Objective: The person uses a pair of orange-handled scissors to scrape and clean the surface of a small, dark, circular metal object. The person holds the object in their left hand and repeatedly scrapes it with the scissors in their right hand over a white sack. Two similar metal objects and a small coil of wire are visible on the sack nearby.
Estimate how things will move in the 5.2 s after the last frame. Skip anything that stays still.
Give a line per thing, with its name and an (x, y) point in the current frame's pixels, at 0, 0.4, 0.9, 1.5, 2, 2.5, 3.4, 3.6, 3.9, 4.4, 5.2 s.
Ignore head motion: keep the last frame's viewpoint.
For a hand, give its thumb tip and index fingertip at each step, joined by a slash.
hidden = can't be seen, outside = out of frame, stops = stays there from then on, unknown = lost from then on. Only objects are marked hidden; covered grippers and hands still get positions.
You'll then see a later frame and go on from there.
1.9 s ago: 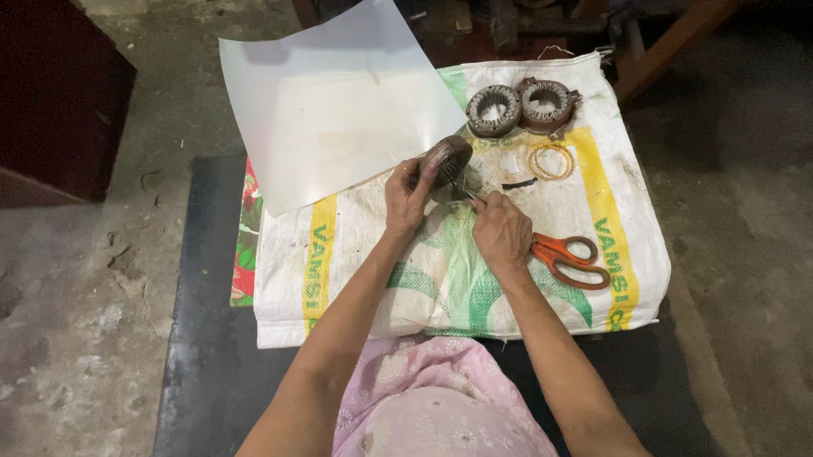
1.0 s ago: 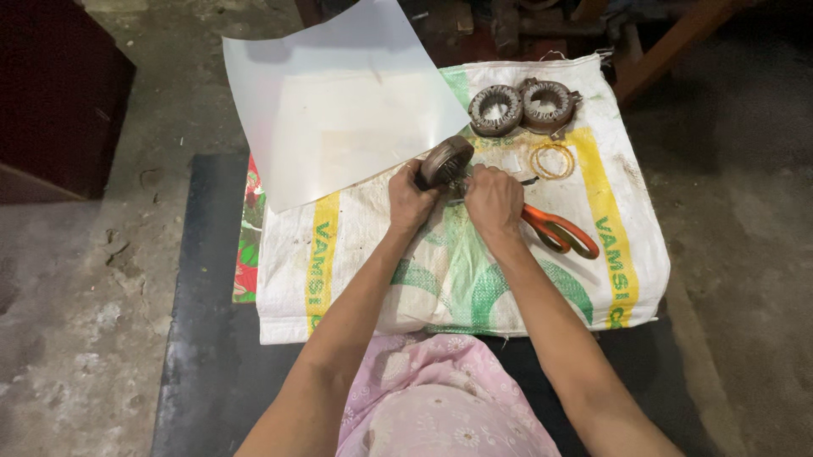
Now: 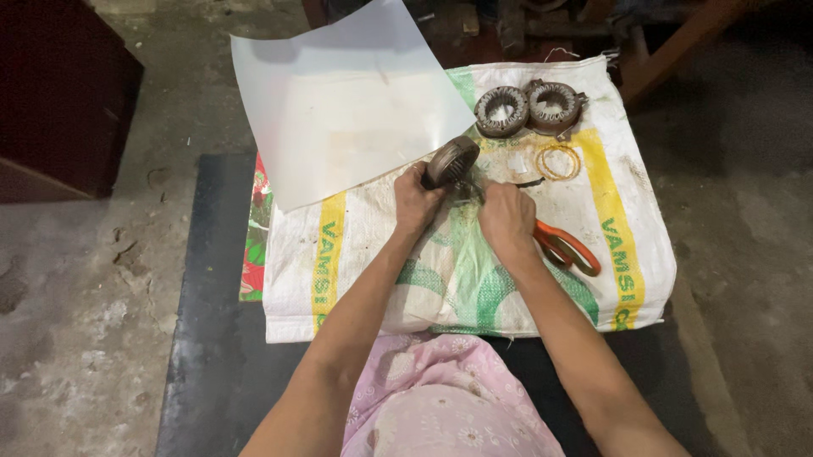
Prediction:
orange-handled scissors: (537, 228) (539, 232) (528, 223) (545, 226) (536, 232) (529, 225) (529, 229) (520, 228) (546, 215) (550, 225) (503, 249)
left hand: (447, 187)/(435, 173) (447, 187)/(436, 172) (446, 186)/(438, 170) (444, 187)/(437, 169) (447, 185)/(438, 170) (446, 187)/(439, 169) (447, 188)/(439, 171) (446, 188)/(437, 173) (442, 188)/(438, 171) (456, 166)/(437, 150) (436, 162)/(444, 167)
right hand: (494, 199)/(486, 193) (491, 195)/(490, 193) (481, 191)/(480, 190) (495, 196)/(490, 194) (488, 196)/(488, 196) (481, 197)/(481, 193) (485, 197)/(483, 194) (474, 197)/(476, 185) (494, 200)/(489, 196) (510, 209)/(508, 205) (478, 212)/(480, 188)

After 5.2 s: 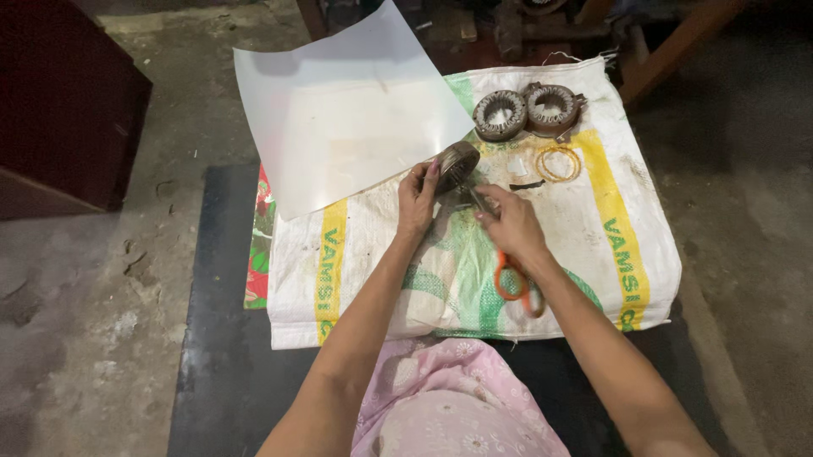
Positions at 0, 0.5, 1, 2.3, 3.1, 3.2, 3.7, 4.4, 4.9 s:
orange-handled scissors: (503, 251) (493, 232) (498, 221) (503, 232) (507, 205) (504, 210) (496, 223) (514, 241) (509, 238)
right hand: (477, 216)/(478, 191) (465, 198)/(469, 195) (469, 193)/(472, 200) (473, 199)/(475, 203) (469, 183)/(474, 189) (469, 185)/(472, 189) (469, 190)/(472, 194) (482, 203)/(486, 206) (475, 202)/(479, 206)

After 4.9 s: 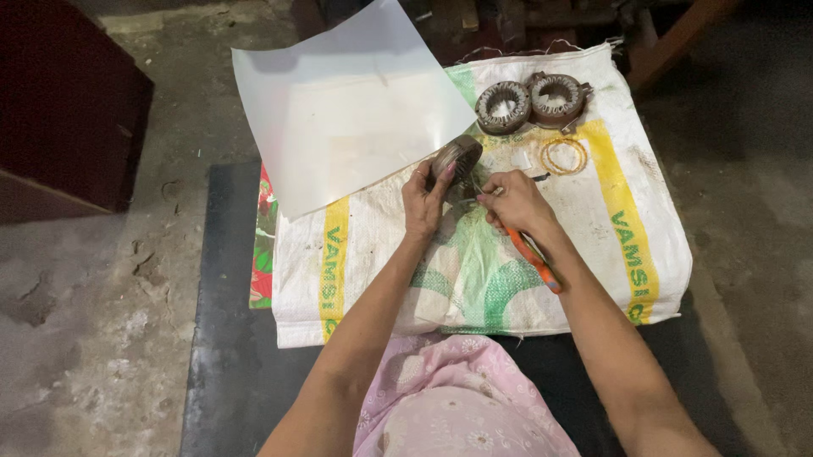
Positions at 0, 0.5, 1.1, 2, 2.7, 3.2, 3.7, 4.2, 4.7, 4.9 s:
orange-handled scissors: (513, 234) (510, 228) (513, 196) (489, 223) (515, 211) (510, 210) (513, 207) (510, 207) (505, 205) (512, 190)
right hand: (479, 197)/(483, 202) (479, 197)/(484, 202) (480, 179)/(481, 183) (468, 194)/(474, 194) (480, 190)/(482, 197) (476, 188)/(480, 195) (480, 185)/(482, 192) (475, 186)/(479, 195) (475, 181)/(478, 189) (480, 172)/(477, 181)

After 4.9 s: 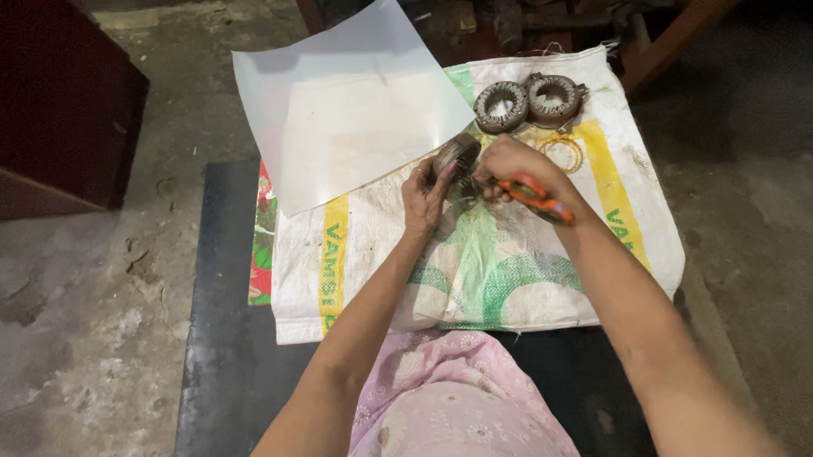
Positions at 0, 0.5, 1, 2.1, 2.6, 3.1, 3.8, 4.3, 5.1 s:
orange-handled scissors: (512, 189) (483, 236) (512, 220) (509, 206) (499, 218) (476, 242) (526, 218) (512, 221) (501, 214)
right hand: (480, 171)/(477, 180) (464, 193)/(473, 191) (483, 189)/(489, 190) (473, 185)/(480, 189) (473, 189)/(478, 190) (465, 197)/(472, 198) (496, 189)/(499, 198) (478, 195)/(481, 203) (471, 187)/(474, 196)

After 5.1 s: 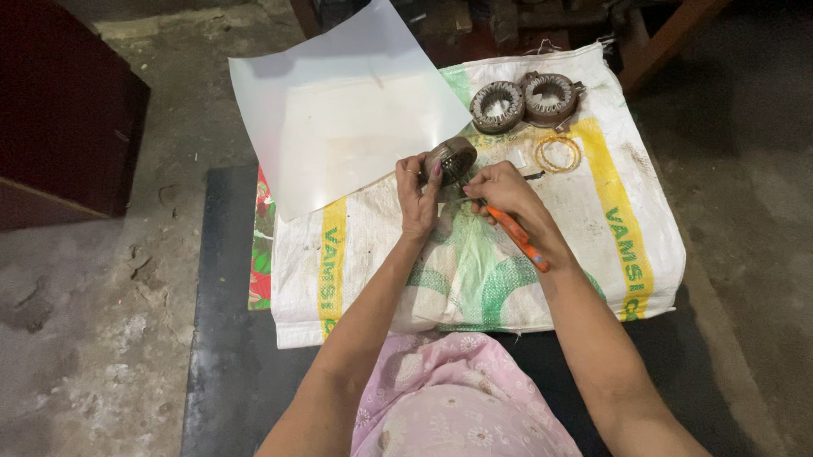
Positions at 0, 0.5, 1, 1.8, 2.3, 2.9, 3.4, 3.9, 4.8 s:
orange-handled scissors: (495, 213) (491, 212) (490, 206) (502, 206) (505, 229) (513, 231) (508, 236) (497, 234) (495, 215)
left hand: (438, 165)/(431, 157) (440, 166)/(432, 155) (438, 165)/(432, 154) (442, 169)/(432, 151) (440, 165)/(432, 153) (460, 145)/(454, 145) (434, 145)/(441, 138) (427, 161)/(424, 158) (434, 179)/(427, 154)
right hand: (465, 187)/(469, 196) (462, 187)/(465, 195) (458, 182)/(463, 192) (474, 194)/(476, 183) (475, 205)/(480, 201) (489, 201)/(492, 200) (486, 207)/(488, 203) (475, 208)/(476, 207) (468, 187)/(472, 193)

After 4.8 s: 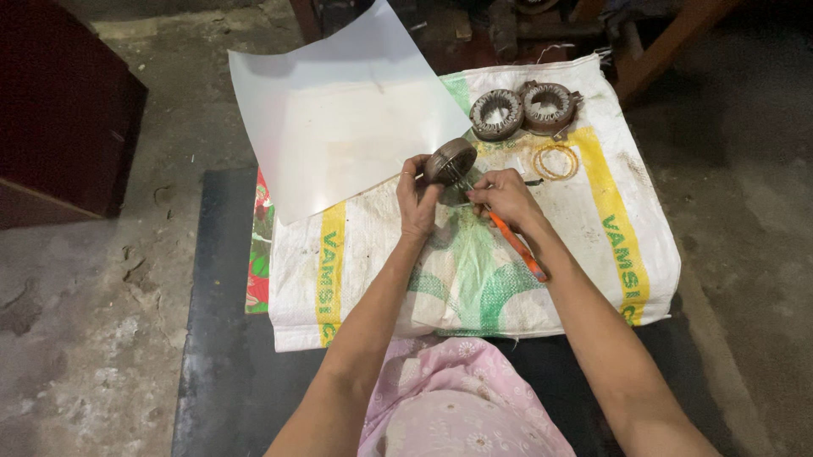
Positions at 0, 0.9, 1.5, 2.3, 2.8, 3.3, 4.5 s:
orange-handled scissors: (497, 221) (502, 211) (514, 199) (496, 223) (502, 215) (503, 219) (493, 224)
right hand: (470, 194)/(474, 199) (471, 189)/(477, 195) (478, 187)/(487, 189) (469, 194)/(473, 200) (470, 190)/(476, 198) (471, 193)/(478, 201) (467, 195)/(471, 203)

